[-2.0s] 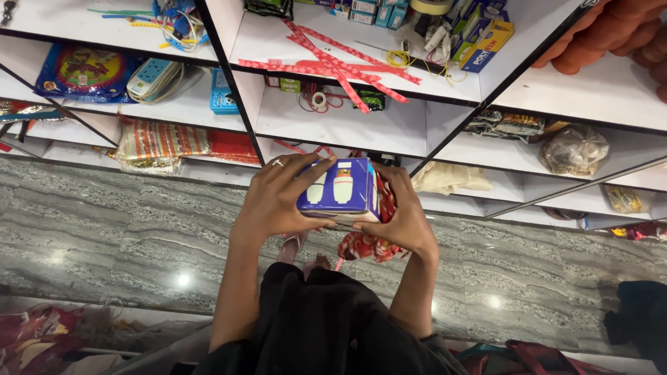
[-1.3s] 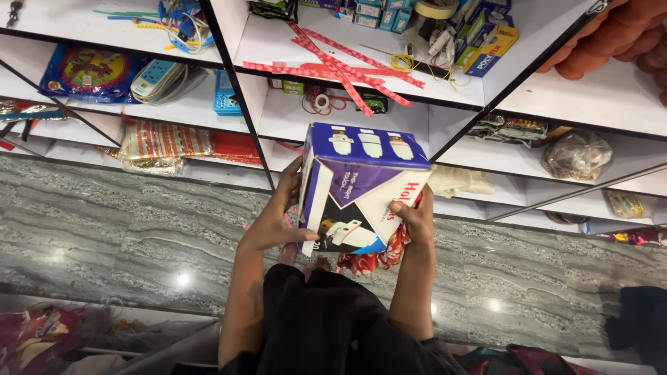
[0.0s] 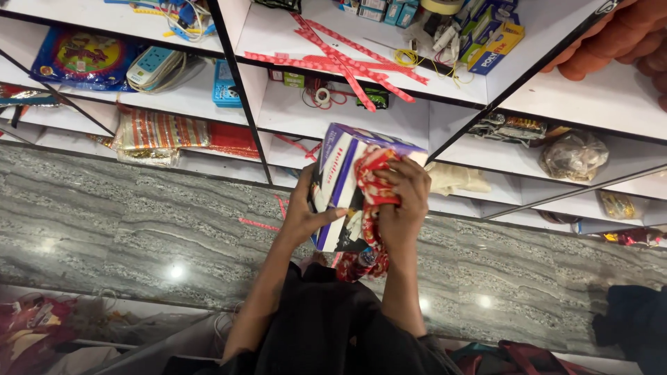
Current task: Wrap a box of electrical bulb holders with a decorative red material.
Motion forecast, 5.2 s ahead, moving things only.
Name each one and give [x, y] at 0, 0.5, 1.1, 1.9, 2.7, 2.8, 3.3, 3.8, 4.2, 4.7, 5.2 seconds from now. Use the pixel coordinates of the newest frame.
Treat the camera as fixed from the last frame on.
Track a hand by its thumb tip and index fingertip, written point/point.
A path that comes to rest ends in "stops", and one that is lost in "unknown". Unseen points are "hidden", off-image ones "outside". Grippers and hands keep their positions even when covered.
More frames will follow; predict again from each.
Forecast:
purple and white bulb holder box: [360, 187] [348, 181] [345, 176] [345, 175] [313, 145] [312, 141] [312, 142] [324, 150] [335, 158] [366, 174] [366, 179]
red and white patterned cloth: [372, 203] [363, 190] [347, 200] [376, 187] [352, 214] [337, 206] [351, 202] [335, 220] [382, 195] [399, 186] [377, 182]
left hand: [346, 213]/[326, 164] [331, 198]/[309, 157] [320, 193]/[301, 153] [324, 201]/[300, 152] [294, 176]/[268, 145] [292, 174]/[266, 143] [292, 175]/[266, 145] [305, 179]/[279, 146] [319, 191]/[291, 149] [342, 203]/[316, 154] [348, 207]/[322, 156]
right hand: [391, 195]/[381, 172] [377, 197]/[363, 162] [345, 206]/[336, 192] [385, 204]/[378, 166] [367, 223]/[355, 187] [350, 236]/[331, 199] [359, 231]/[347, 200] [347, 223]/[327, 205] [399, 202]/[387, 165] [407, 200]/[407, 155] [392, 197]/[376, 157]

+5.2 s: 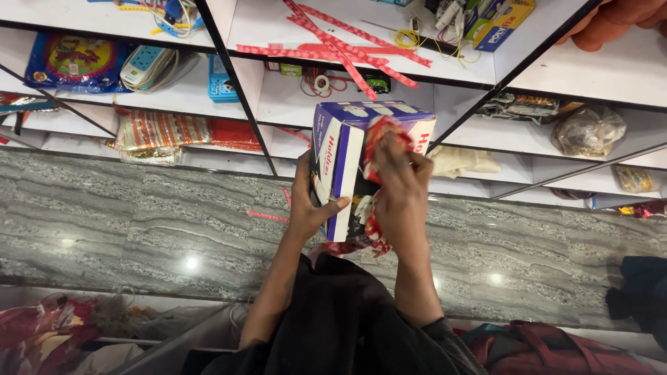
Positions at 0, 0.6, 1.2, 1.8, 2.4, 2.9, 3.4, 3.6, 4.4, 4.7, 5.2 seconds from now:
purple and white bulb holder box: [367, 169] [335, 149] [337, 143] [355, 158] [364, 164] [363, 164] [355, 161] [351, 158] [333, 144] [340, 147] [357, 159]
red and white patterned cloth: [377, 172] [363, 194] [346, 220] [362, 197] [369, 198] [388, 199] [391, 186] [374, 190] [359, 209] [369, 215] [375, 196]
left hand: [349, 199]/[319, 147] [316, 183]/[289, 141] [311, 173]/[286, 136] [337, 189]/[308, 142] [344, 191]/[318, 142] [344, 194]/[316, 145] [337, 194]/[309, 142] [334, 191]/[307, 142] [316, 180]/[287, 138] [323, 181]/[294, 138] [339, 190]/[311, 141]
right hand: [394, 186]/[376, 146] [378, 218]/[354, 185] [357, 238]/[339, 204] [383, 210]/[360, 181] [383, 190]/[365, 150] [410, 179]/[412, 135] [408, 177]/[408, 138] [384, 190]/[373, 164] [383, 207]/[366, 195] [392, 203]/[378, 187] [397, 181]/[382, 147]

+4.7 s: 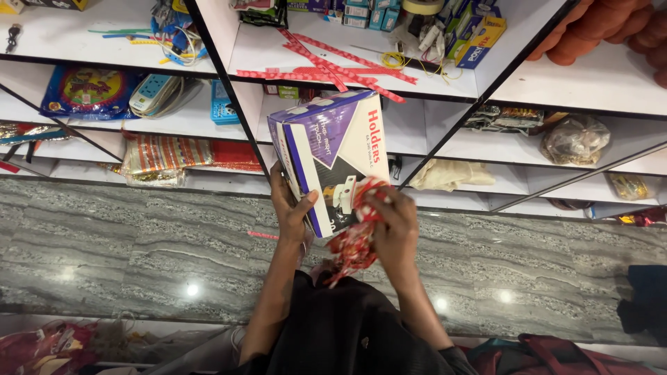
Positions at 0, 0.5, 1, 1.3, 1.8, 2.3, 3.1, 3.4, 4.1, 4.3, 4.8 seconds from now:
purple and white bulb holder box: [330, 161] [347, 172] [352, 176] [356, 177] [334, 166] [348, 174] [362, 181] [364, 187] [360, 182] [355, 178] [354, 167]
red and white patterned cloth: [361, 224] [364, 204] [370, 208] [360, 209] [368, 191] [347, 209] [349, 219] [358, 220] [358, 214] [368, 208] [364, 209]
left hand: [315, 193]/[287, 155] [330, 200]/[304, 157] [337, 204]/[310, 159] [339, 205]/[313, 161] [321, 197]/[292, 159] [330, 201]/[301, 158] [330, 198]/[317, 161] [338, 201]/[322, 164] [331, 193]/[318, 159] [332, 193]/[316, 156] [329, 185]/[313, 151]
right hand: [382, 212]/[368, 197] [384, 191]/[368, 159] [391, 178]/[379, 142] [375, 188]/[360, 154] [380, 204]/[369, 175] [362, 212]/[344, 201] [358, 228]/[346, 210] [364, 191]/[352, 169] [370, 186]/[351, 166] [384, 182]/[375, 151] [380, 189]/[369, 161]

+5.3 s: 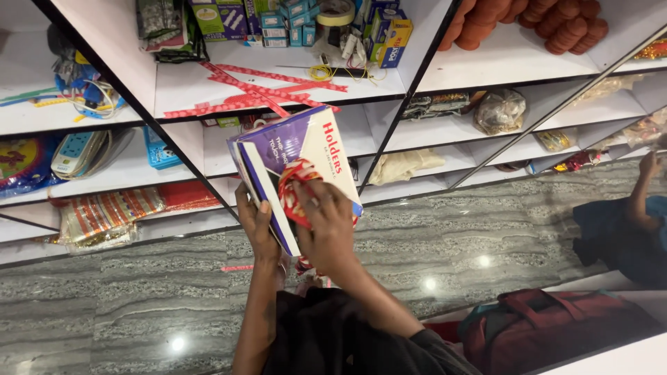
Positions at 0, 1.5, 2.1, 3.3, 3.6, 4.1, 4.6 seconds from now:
purple and white bulb holder box: [296, 178] [304, 176] [295, 184] [275, 177] [283, 179] [295, 181] [299, 183]
red and white patterned cloth: [299, 194] [302, 206] [292, 204] [305, 216] [321, 222] [306, 182] [315, 200]
left hand: [267, 204]/[254, 178] [272, 198]/[255, 168] [265, 210]/[247, 174] [248, 210]/[228, 179] [256, 208]/[235, 176] [264, 211]/[243, 174] [270, 212]/[251, 175]
right hand: [305, 220]/[297, 184] [318, 217]/[299, 201] [297, 223]/[284, 190] [324, 240]/[300, 219] [344, 225]/[322, 201] [327, 199]/[292, 178] [334, 201]/[300, 189]

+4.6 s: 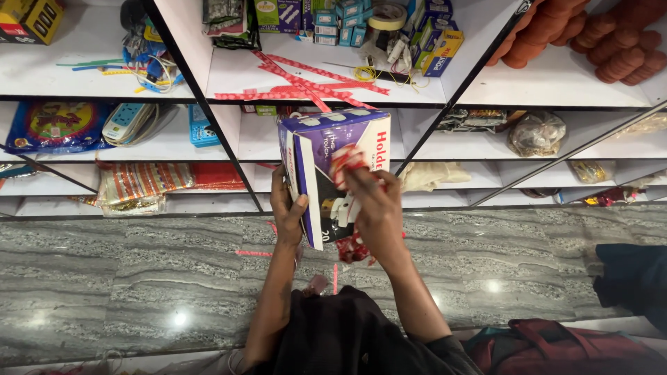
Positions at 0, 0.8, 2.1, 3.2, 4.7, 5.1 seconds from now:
purple and white bulb holder box: [335, 175] [319, 168] [340, 177] [332, 170] [317, 169] [333, 183]
red and white patterned cloth: [349, 193] [340, 215] [340, 201] [362, 191] [320, 218] [315, 231]
left hand: [306, 198]/[290, 162] [289, 193]/[275, 160] [307, 200]/[294, 161] [304, 195]/[289, 158] [283, 191]/[268, 160] [295, 200]/[285, 162]
right hand: [366, 196]/[337, 181] [353, 223]/[337, 215] [362, 196]/[340, 156] [382, 175]/[365, 143] [331, 236]/[313, 216] [328, 206]/[307, 174]

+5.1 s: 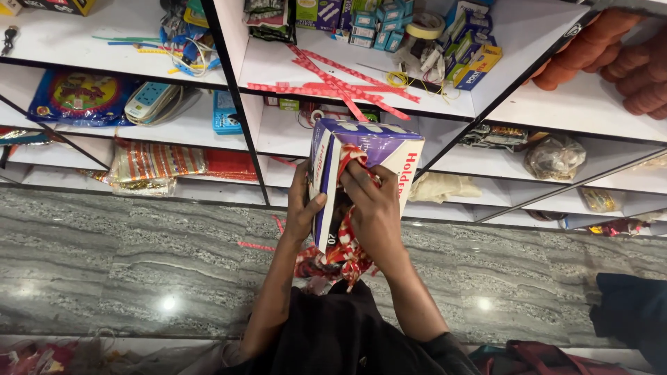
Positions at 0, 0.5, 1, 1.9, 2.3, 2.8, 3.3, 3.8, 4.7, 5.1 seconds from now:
purple and white bulb holder box: [363, 183] [350, 184] [350, 179] [341, 173] [341, 168] [325, 158] [346, 179] [344, 186] [360, 214] [357, 215]
red and white patterned cloth: [343, 229] [358, 215] [370, 210] [369, 201] [343, 226] [349, 235] [375, 212] [378, 210] [390, 244] [374, 247]
left hand: [324, 196]/[315, 157] [319, 201]/[306, 161] [319, 199]/[304, 159] [311, 192]/[296, 154] [313, 190]/[295, 154] [292, 182]/[278, 150] [314, 200]/[300, 159] [314, 206]/[301, 164] [343, 256]/[324, 209] [341, 256]/[327, 211]
right hand: [358, 206]/[342, 171] [379, 195]/[365, 161] [394, 185]/[390, 150] [380, 208]/[369, 176] [361, 224]/[344, 203] [363, 244]/[350, 219] [393, 204]/[379, 173] [395, 196]/[389, 169] [415, 210]/[398, 186] [396, 231]/[373, 215]

